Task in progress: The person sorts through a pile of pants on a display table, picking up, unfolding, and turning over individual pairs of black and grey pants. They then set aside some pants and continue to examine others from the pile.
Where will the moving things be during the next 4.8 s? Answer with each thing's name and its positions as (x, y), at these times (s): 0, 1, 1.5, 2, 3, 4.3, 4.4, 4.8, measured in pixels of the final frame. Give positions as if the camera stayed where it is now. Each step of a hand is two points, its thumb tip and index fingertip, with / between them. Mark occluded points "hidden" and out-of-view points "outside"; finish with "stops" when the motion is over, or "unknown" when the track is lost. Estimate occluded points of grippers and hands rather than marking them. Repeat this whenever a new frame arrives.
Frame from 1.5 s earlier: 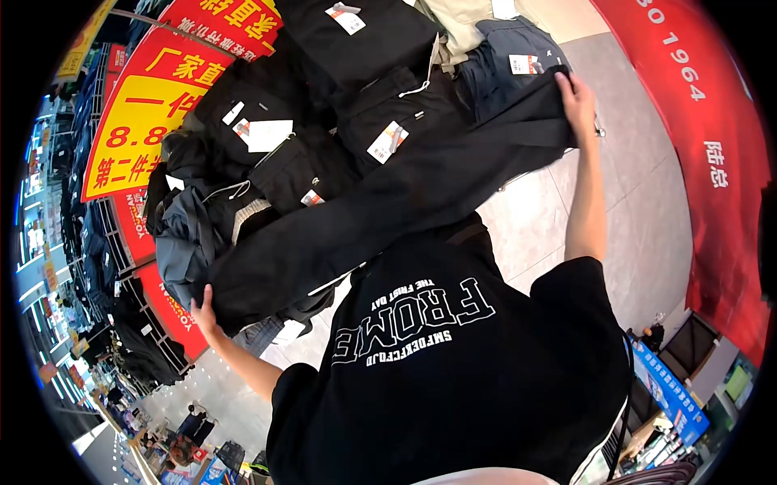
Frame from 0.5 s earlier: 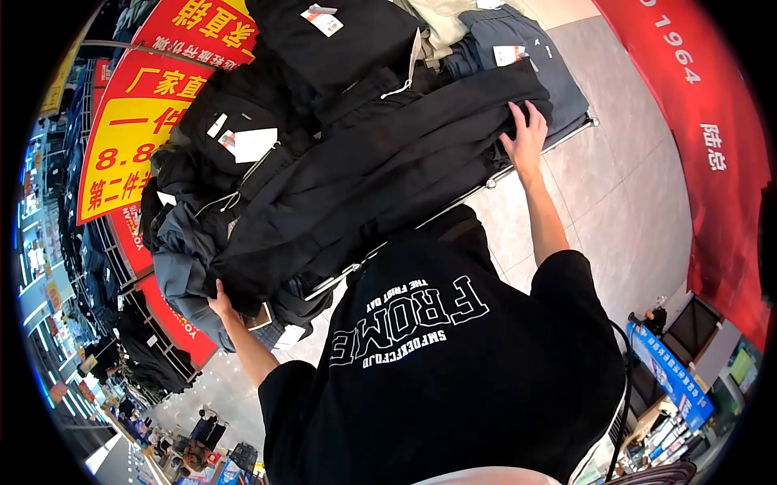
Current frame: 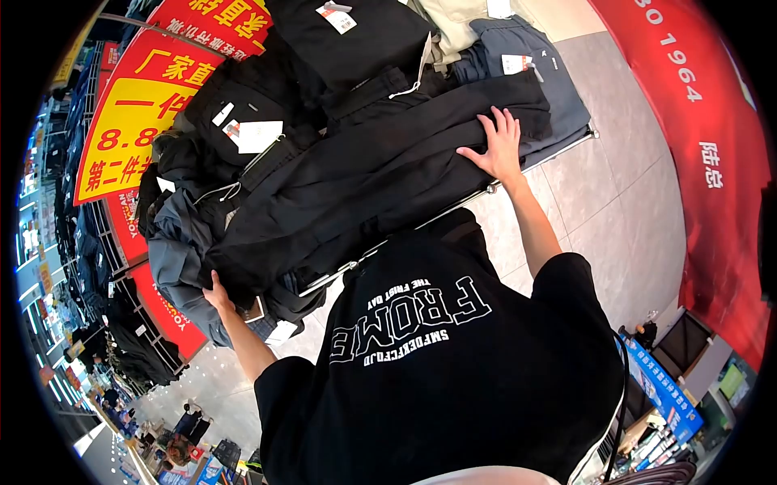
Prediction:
black pants with small logo and tags: (379, 179) (379, 176) (374, 180) (377, 196) (328, 220) (380, 189) stops
left hand: (214, 269)/(206, 279) (214, 268)/(207, 276) (191, 278)/(188, 284) (217, 279)/(214, 290) (198, 285)/(201, 279) (348, 217)/(344, 203) (334, 208)/(318, 203) (333, 213)/(325, 206)
right hand: (461, 149)/(484, 116) (518, 77)/(548, 79) (535, 88)/(542, 90) (541, 88)/(556, 92) (389, 168)/(405, 142) (474, 136)/(450, 147) (448, 155)/(444, 152) (438, 158)/(439, 146)

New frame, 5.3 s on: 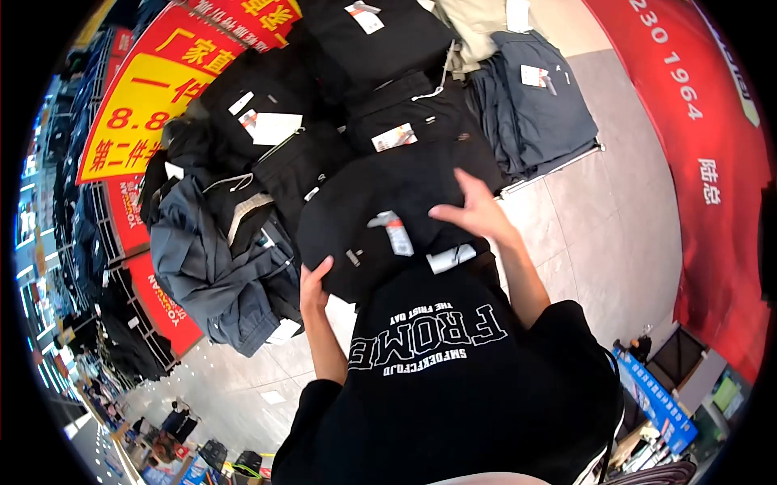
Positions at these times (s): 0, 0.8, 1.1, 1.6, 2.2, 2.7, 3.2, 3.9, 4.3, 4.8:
black pants with small logo and tags: (395, 212) (381, 204) (371, 212) (291, 277) (228, 287) (211, 279) hidden hidden (207, 260) (187, 259)
crumpled grey pants: (209, 267) (209, 267) (209, 267) (209, 267) (279, 257) (239, 315) stops
crumpled black pants: hidden hidden hidden (147, 299) (147, 299) (150, 266) (180, 261) (226, 243) (243, 257) (243, 257)
black pants with large white tag: hidden hidden hidden hidden (122, 248) (122, 248) (122, 248) (122, 248) (122, 248) (156, 218)
left hand: (330, 259)/(325, 240) (340, 240)/(338, 237) (340, 239)/(340, 237) (227, 311)/(228, 308) (285, 219)/(276, 207) (173, 258)/(153, 252) (225, 304)/(220, 302) (212, 249)/(211, 247) (152, 223)/(138, 219) (189, 214)/(187, 206)
right hand: (435, 210)/(448, 179) (427, 177)/(425, 154) (418, 184)/(413, 165) (324, 286)/(299, 213) (219, 336)/(227, 268) (208, 321)/(220, 252) unknown

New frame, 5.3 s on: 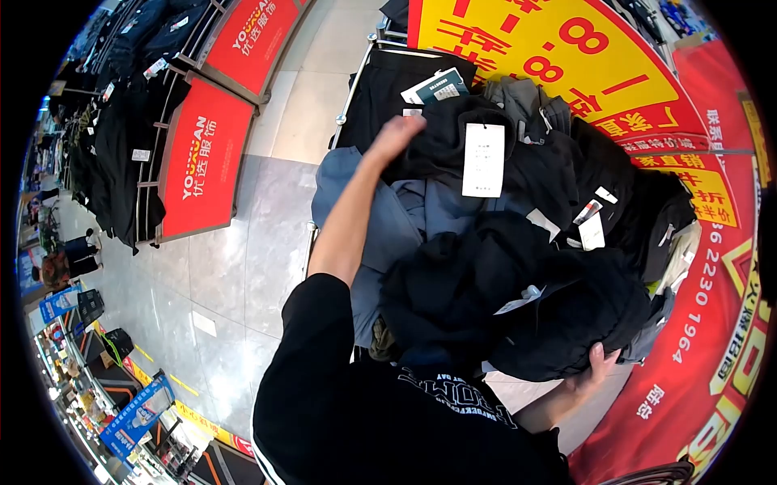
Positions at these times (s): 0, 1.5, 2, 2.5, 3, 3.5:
black pants with small logo and tags: (571, 315) (591, 215) (494, 242) (519, 280) (486, 292) (490, 287)
black pants with large white tag: (461, 143) hidden hidden (502, 179) stops
blue-grey pants: (382, 212) (382, 212) (382, 212) (382, 212) (372, 210) (388, 228)
left hand: (427, 121)/(422, 128) (499, 211)/(501, 188) (442, 218)/(456, 202) (463, 320)/(478, 305) (448, 186)/(431, 176) (397, 210)/(378, 200)
right hand: (596, 348)/(614, 318) (697, 339)/(713, 277) (608, 214)/(602, 192) (585, 255)/(585, 231) (558, 302)/(559, 286) (556, 299)/(556, 285)

